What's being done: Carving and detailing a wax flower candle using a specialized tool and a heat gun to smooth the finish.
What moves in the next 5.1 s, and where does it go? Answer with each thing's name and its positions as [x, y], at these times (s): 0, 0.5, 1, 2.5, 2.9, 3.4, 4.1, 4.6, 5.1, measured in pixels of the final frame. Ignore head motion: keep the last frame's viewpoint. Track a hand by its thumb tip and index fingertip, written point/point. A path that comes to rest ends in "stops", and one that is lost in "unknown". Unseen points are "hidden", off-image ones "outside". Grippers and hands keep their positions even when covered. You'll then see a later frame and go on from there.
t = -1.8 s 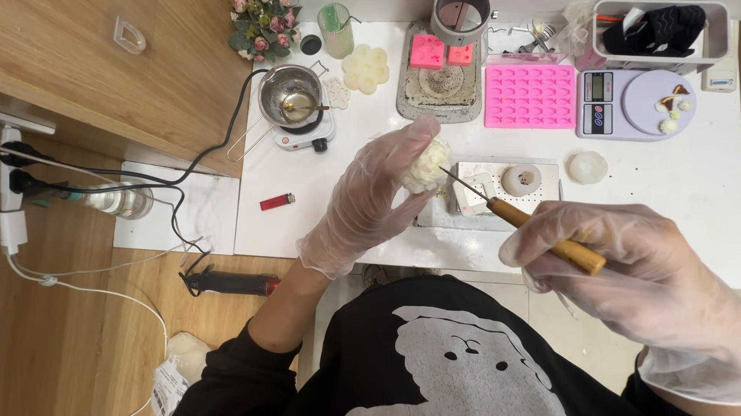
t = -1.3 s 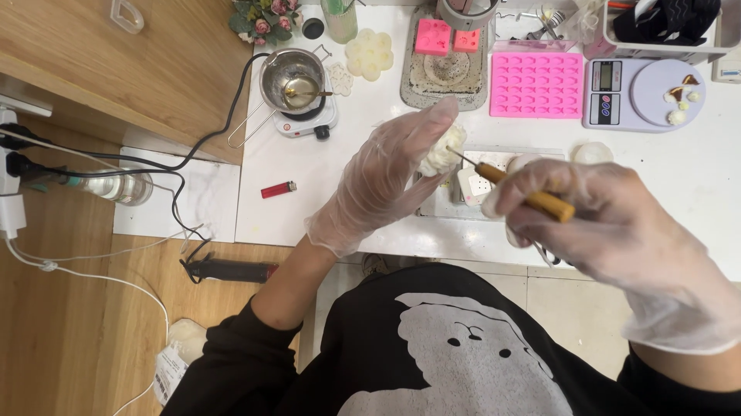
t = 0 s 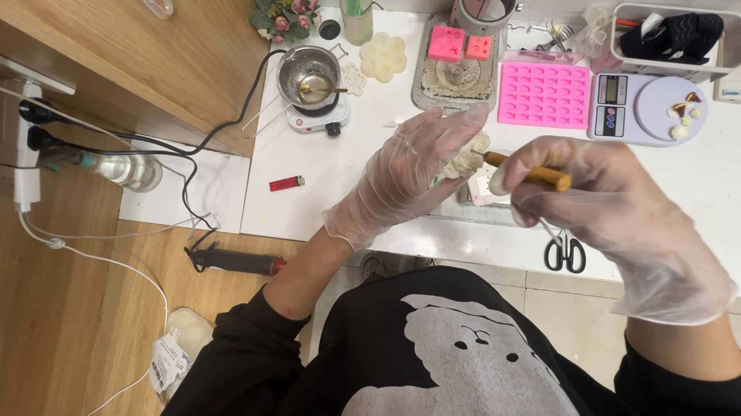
white wax flower candle: [467, 155] [468, 157] [453, 149] [506, 189] hidden hidden [524, 178] stops
wooden-handled awl: [523, 169] [526, 165] [552, 165] [645, 184] [572, 177] [582, 171] [600, 225] [594, 224] [582, 227]
thin white candle wick: [550, 232] [555, 227] [597, 236] hidden hidden hidden hidden hidden hidden
left hand: [468, 178]/[470, 124] [468, 182]/[470, 125] [466, 172]/[462, 115] [522, 224]/[516, 163] [552, 197]/[553, 169] [541, 196]/[540, 184] [502, 166]/[501, 158] [509, 173]/[507, 159] [510, 177]/[509, 162]
right hand: [535, 200]/[517, 186] [537, 197]/[517, 185] [580, 196]/[562, 186] [614, 179]/[634, 171] [554, 182]/[573, 164] [543, 182]/[561, 173] [590, 221]/[602, 222] [578, 214]/[590, 219] [556, 205]/[583, 213]

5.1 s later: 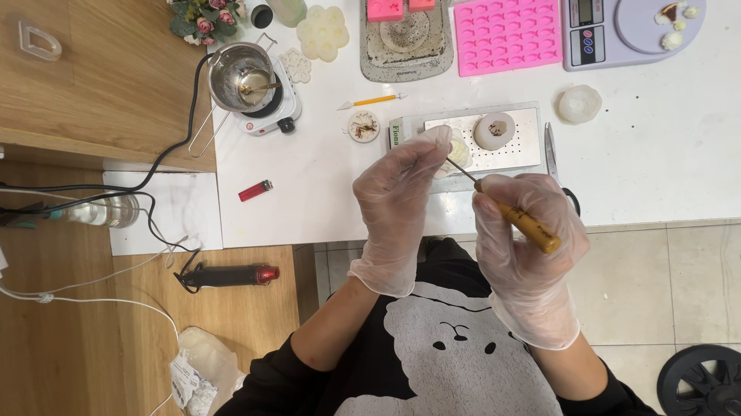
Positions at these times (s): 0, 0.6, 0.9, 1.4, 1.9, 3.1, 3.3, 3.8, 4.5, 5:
wooden-handled awl: [506, 209] [514, 147] [497, 142] [491, 144] [486, 144] stops
left hand: [440, 160]/[436, 144] [458, 137]/[458, 144] [459, 142]/[454, 146] [455, 147]/[449, 151] [456, 149]/[450, 151] [447, 162]/[450, 149] stops
right hand: [478, 189]/[505, 193] [490, 140]/[504, 137] [478, 137]/[492, 137] [473, 139]/[486, 138] [469, 141]/[481, 138] stops

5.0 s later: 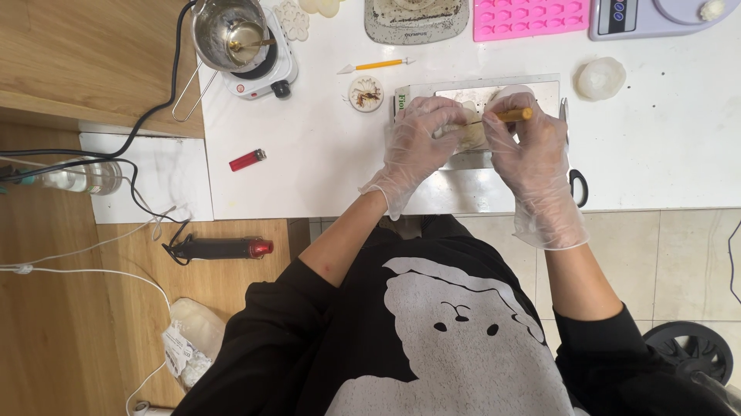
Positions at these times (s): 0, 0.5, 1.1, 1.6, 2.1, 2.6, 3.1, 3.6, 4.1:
wooden-handled awl: [502, 117] [505, 112] [506, 108] [507, 108] [501, 111] [559, 104] [515, 135] [504, 133] [502, 132]
left hand: [461, 135]/[464, 124] [466, 139]/[467, 118] [467, 140]/[467, 120] [467, 140]/[466, 120] [466, 140]/[466, 120] [471, 147]/[466, 102] [471, 150]/[465, 103] stops
right hand: [484, 113]/[500, 112] [486, 108]/[500, 107] [485, 104]/[500, 106] [486, 103]/[503, 103] [482, 108]/[496, 109] [550, 94]/[553, 90] [488, 132]/[491, 128] [478, 130]/[483, 128] [476, 130]/[482, 127]

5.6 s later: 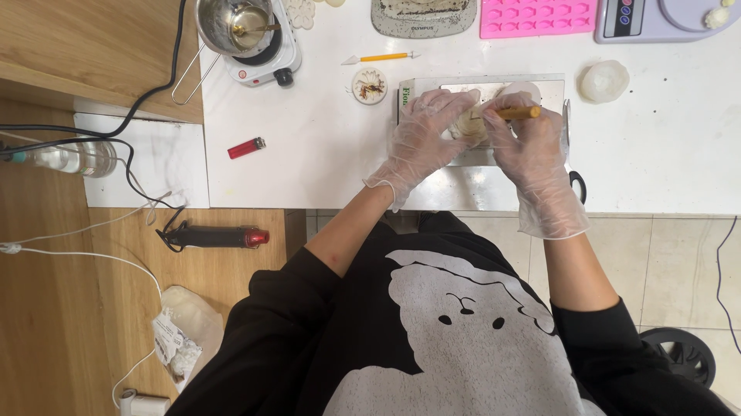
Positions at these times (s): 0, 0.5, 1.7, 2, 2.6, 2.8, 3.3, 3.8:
wooden-handled awl: [508, 114] [503, 116] [509, 117] [511, 117] [510, 116] [513, 117] [532, 135] [520, 144]
right hand: [483, 114]/[492, 112] [482, 115]/[489, 113] [485, 115]/[488, 114] [487, 115]/[490, 114] [484, 115]/[487, 113] [488, 111]/[489, 112] [506, 118]/[521, 118] [496, 124]/[503, 131]

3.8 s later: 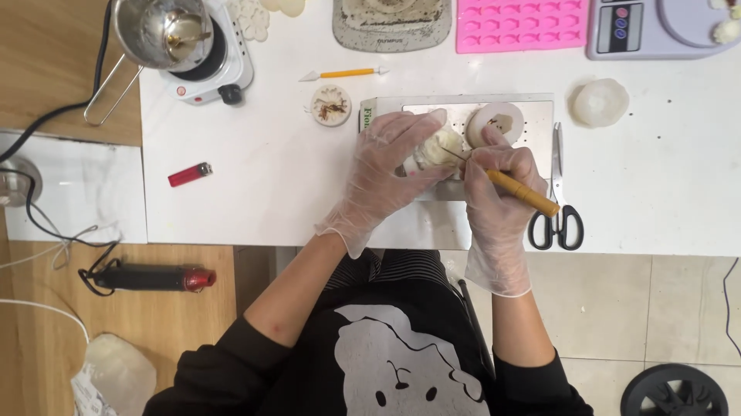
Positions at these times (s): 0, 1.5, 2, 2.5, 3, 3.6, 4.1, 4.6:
wooden-handled awl: [504, 181] [492, 184] [485, 157] [504, 157] [494, 157] stops
right hand: [475, 156]/[484, 166] [465, 156]/[473, 165] [456, 150]/[462, 153] [469, 150]/[484, 155] [458, 147]/[475, 157] [460, 151]/[468, 153] [461, 152]/[474, 157] [460, 149]/[475, 158]

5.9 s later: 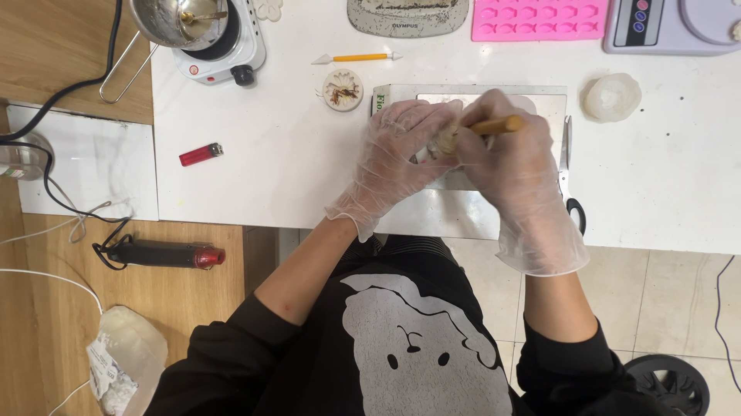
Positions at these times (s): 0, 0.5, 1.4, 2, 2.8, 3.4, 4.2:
white wax flower candle: [443, 141] [455, 136] outside outside outside outside outside
wooden-handled awl: [486, 127] [587, 114] [687, 45] outside outside outside outside
left hand: [461, 164]/[455, 112] [457, 172]/[459, 100] outside outside outside outside outside
right hand: [464, 128]/[469, 129] [523, 112]/[540, 107] outside outside outside outside outside

